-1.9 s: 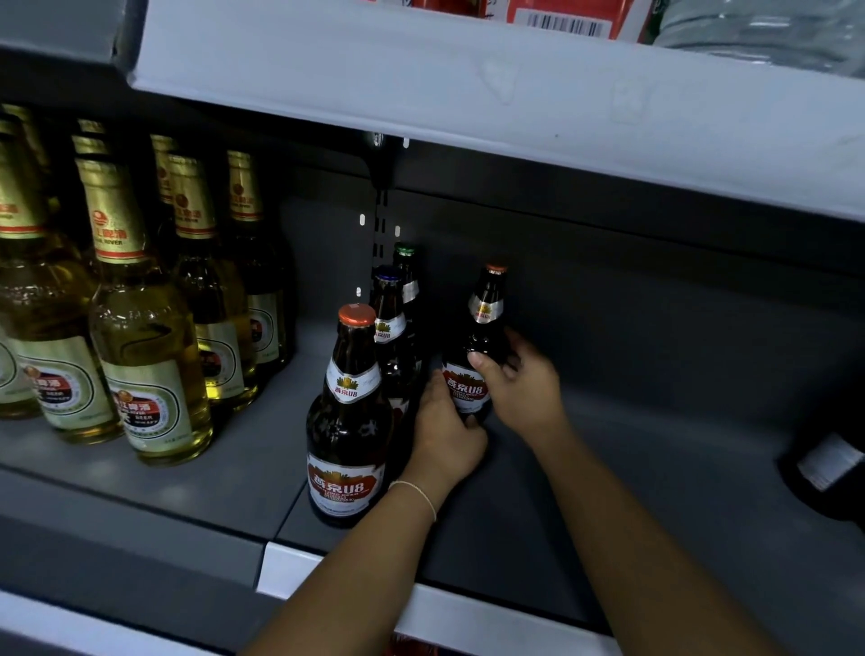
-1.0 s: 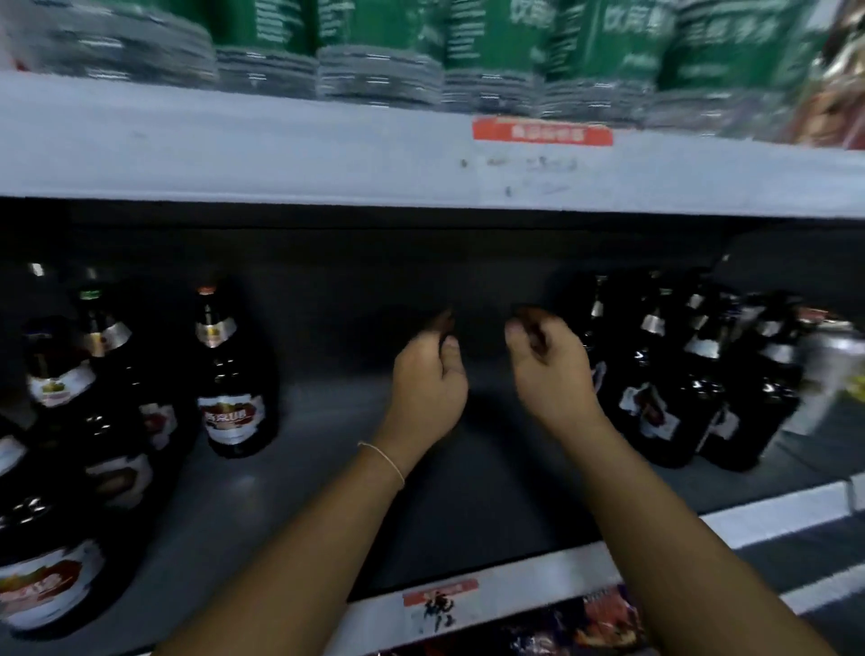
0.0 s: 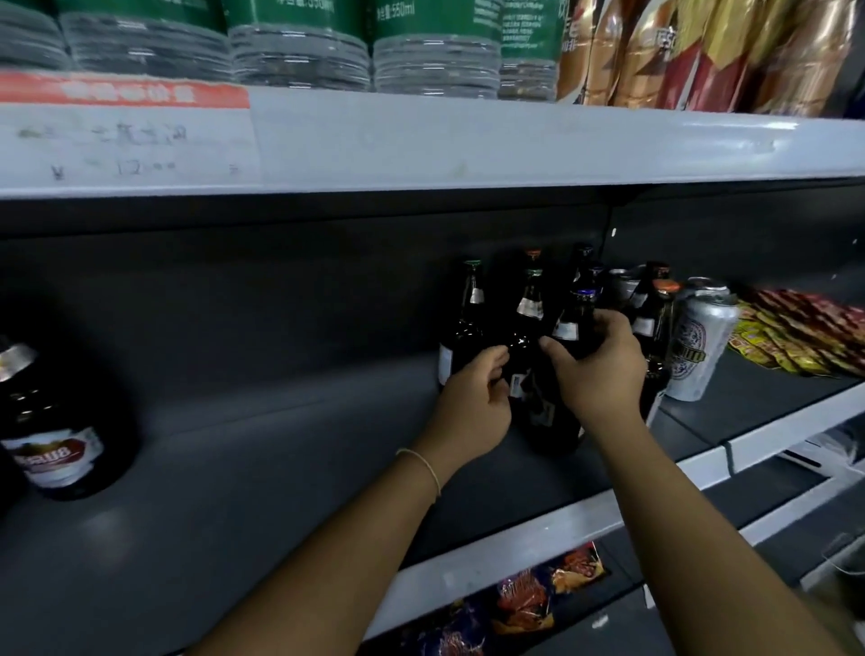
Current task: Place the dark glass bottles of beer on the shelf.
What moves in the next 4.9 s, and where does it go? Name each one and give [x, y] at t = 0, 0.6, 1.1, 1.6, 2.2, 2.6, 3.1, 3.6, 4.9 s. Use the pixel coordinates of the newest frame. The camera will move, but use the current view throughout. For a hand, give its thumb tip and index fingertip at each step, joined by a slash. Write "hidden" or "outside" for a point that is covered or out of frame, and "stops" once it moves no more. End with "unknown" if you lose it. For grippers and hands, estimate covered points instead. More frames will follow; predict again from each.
dark beer bottle with blue cap: [564, 372] [443, 389] [212, 424] outside outside outside outside outside outside
left hand: [500, 380]/[505, 345] [446, 460]/[437, 400] [243, 505]/[212, 438] [60, 543]/outside [42, 535]/outside [34, 550]/outside [33, 557]/outside [19, 523]/[3, 442] [399, 363]/[401, 338]
right hand: [542, 337]/[588, 314] [443, 340]/[442, 316] [191, 389]/[174, 352] outside outside outside outside/[20, 411] [105, 381]/[122, 367] [442, 304]/[449, 285]

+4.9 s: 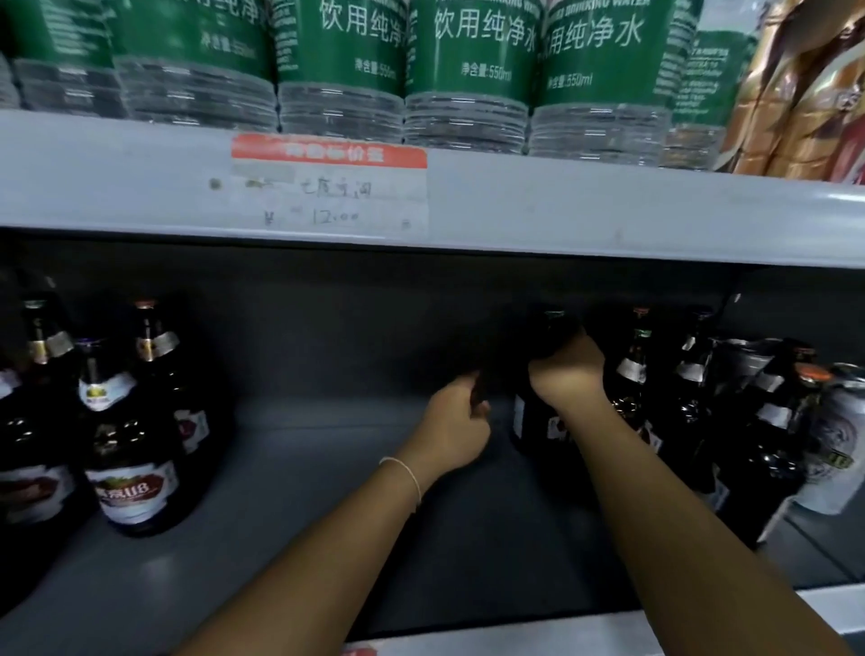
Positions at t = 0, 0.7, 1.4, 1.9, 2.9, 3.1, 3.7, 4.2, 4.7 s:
dark beer bottle with green cap: [543, 385] [434, 421] [226, 458] [120, 501] [109, 495] [109, 496] [97, 501] [79, 510] [79, 510]
left hand: [481, 404]/[486, 378] [447, 486]/[417, 416] [197, 539]/[176, 461] [83, 588]/[53, 500] [67, 596]/[53, 510] [68, 594]/[51, 505] [34, 609]/[31, 574] [122, 532]/[164, 462] [477, 432]/[478, 371]
right hand: [532, 350]/[542, 331] [406, 344]/[434, 344] [113, 387]/[183, 369] outside outside outside outside/[26, 405] [212, 397]/[230, 379] [537, 368]/[553, 355]

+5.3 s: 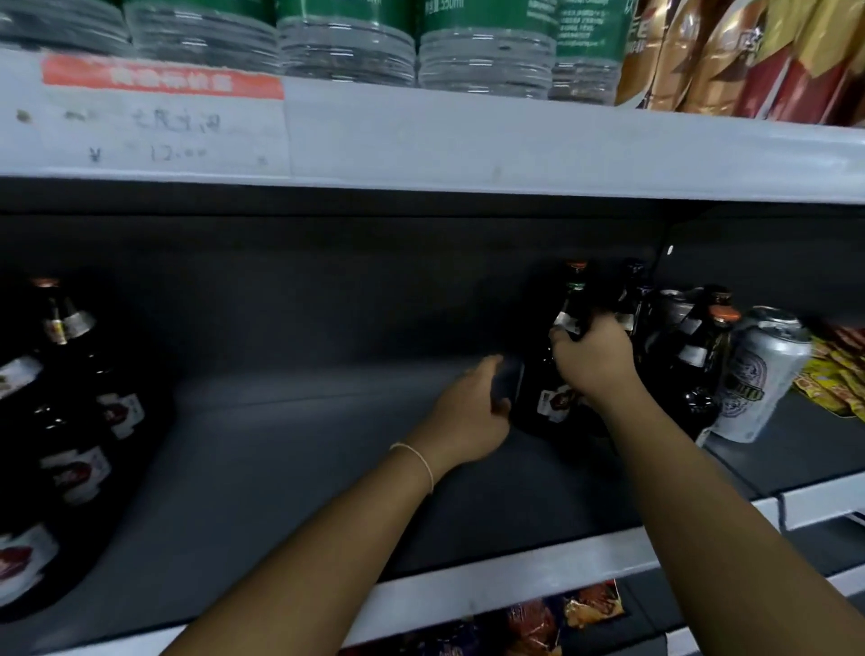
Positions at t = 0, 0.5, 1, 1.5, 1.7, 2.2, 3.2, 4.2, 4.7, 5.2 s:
dark beer bottle with green cap: [557, 365] [519, 379] [298, 393] [176, 384] [169, 382] [175, 376] [190, 365] stops
left hand: [506, 398]/[498, 350] [491, 421]/[461, 366] [356, 453]/[316, 380] [244, 432]/[205, 405] [233, 426]/[195, 399] [215, 416]/[149, 399] [194, 454]/[188, 402] [222, 429]/[217, 379] [452, 344]/[460, 325] [599, 380]/[615, 357]
right hand: [555, 326]/[570, 310] [509, 324]/[529, 328] [295, 335]/[324, 336] [164, 342]/[195, 334] [151, 343]/[186, 331] [194, 399]/[203, 359] [204, 384]/[221, 359] [283, 345]/[296, 328] [509, 318]/[513, 306] [664, 348]/[727, 338]

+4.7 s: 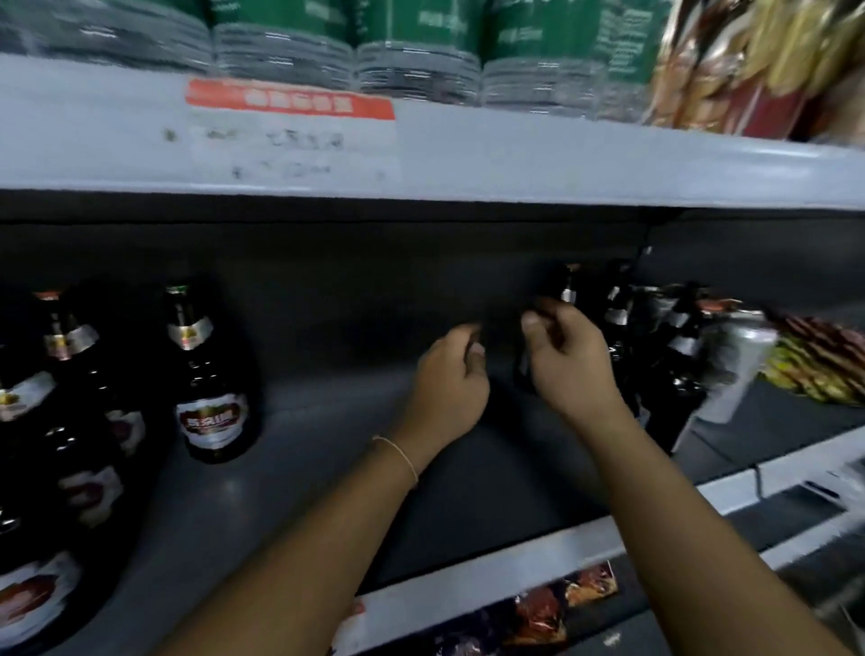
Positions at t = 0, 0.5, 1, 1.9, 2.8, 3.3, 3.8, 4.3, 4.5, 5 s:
dark beer bottle with orange cap: [676, 385] [676, 385] [650, 393] [341, 399] [200, 429] [195, 425] [190, 427] [186, 427] [178, 424] [178, 424]
left hand: [476, 344]/[479, 325] [609, 373]/[621, 351] [604, 411]/[600, 373] [359, 476]/[324, 426] [218, 496]/[148, 438] [178, 549]/[164, 463] [179, 552]/[158, 460] [180, 552]/[146, 470] [190, 549]/[151, 471] [442, 387]/[437, 342]
right hand: [528, 318]/[529, 306] [666, 341]/[719, 330] [656, 367]/[676, 351] [330, 377]/[336, 336] [172, 424]/[196, 362] [215, 492]/[220, 436] [223, 479]/[210, 436] [215, 482]/[221, 429] [250, 461]/[272, 411] [500, 369]/[501, 350]

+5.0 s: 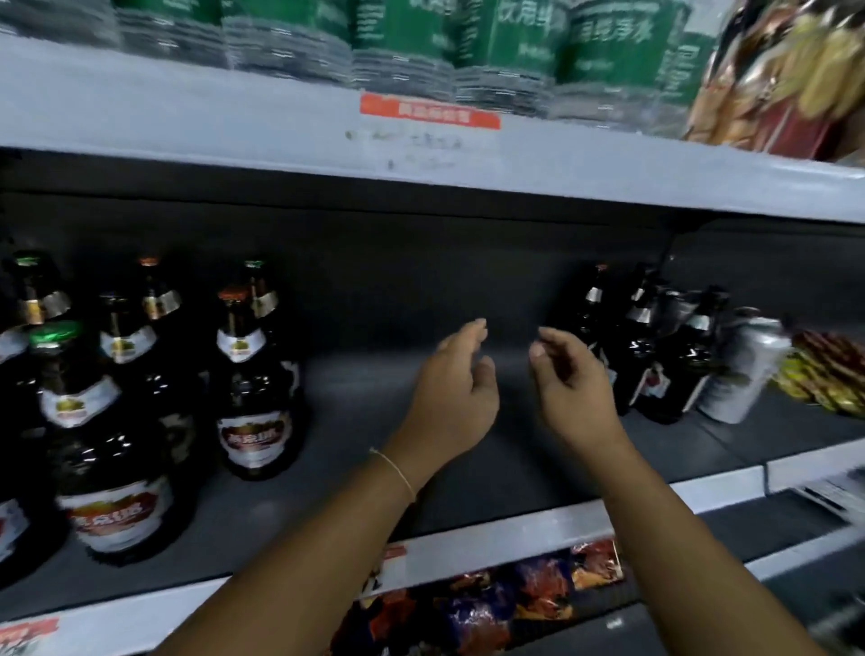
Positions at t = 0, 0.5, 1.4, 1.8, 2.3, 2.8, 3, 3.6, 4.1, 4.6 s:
dark beer bottle with blue cap: [631, 354] [628, 352] [565, 364] [467, 375] [344, 406] [263, 440] [255, 439] [264, 432] [264, 431] [246, 443]
left hand: [487, 362]/[481, 323] [601, 346]/[599, 323] [573, 422]/[556, 372] [483, 446]/[454, 390] [372, 483]/[327, 415] [290, 521]/[236, 451] [281, 521]/[236, 455] [245, 526]/[233, 466] [247, 525]/[226, 463] [289, 491]/[297, 469]
right hand: [534, 352]/[535, 335] [630, 339]/[664, 320] [576, 335]/[575, 321] [477, 349]/[467, 315] [344, 382]/[346, 336] [253, 475]/[257, 384] [242, 475]/[255, 385] [266, 506]/[273, 448] [266, 505]/[275, 446] [335, 453]/[337, 415]

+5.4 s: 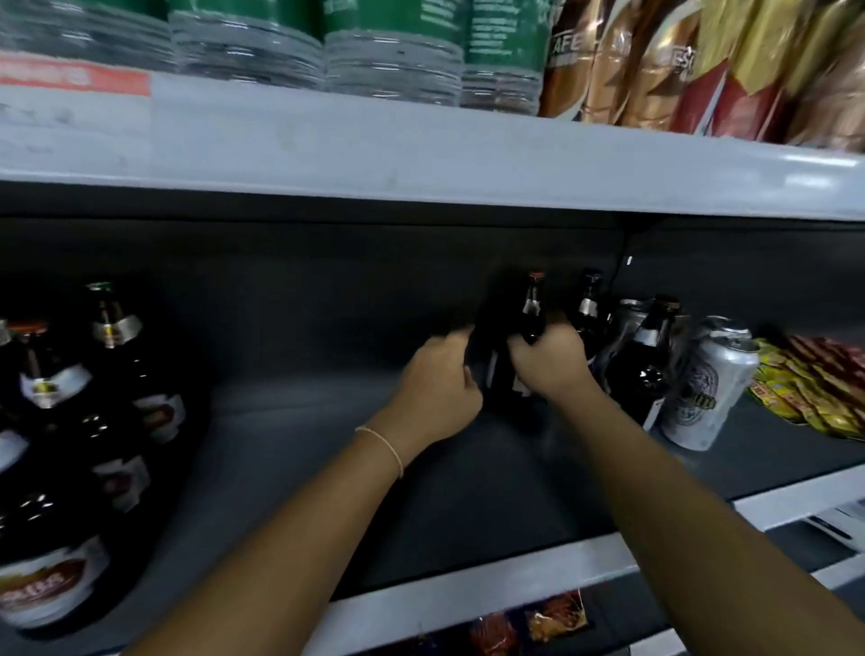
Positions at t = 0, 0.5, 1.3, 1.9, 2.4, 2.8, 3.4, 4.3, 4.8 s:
dark beer bottle with orange cap: [520, 349] [518, 350] [351, 386] [265, 391] [258, 375] [250, 369] [249, 366] [239, 372] [239, 372]
left hand: [463, 366]/[472, 316] [460, 375]/[456, 330] [365, 463]/[328, 412] [285, 446]/[252, 413] [282, 427]/[245, 399] [258, 440]/[230, 396] [256, 436]/[237, 393] [345, 375]/[351, 346] [555, 368]/[565, 331]
right hand: [509, 331]/[519, 318] [517, 319]/[529, 305] [319, 342]/[341, 353] [229, 367]/[245, 348] [265, 392]/[266, 384] [246, 387]/[267, 376] [252, 404]/[274, 373] [394, 349]/[391, 346] [636, 339]/[652, 326]

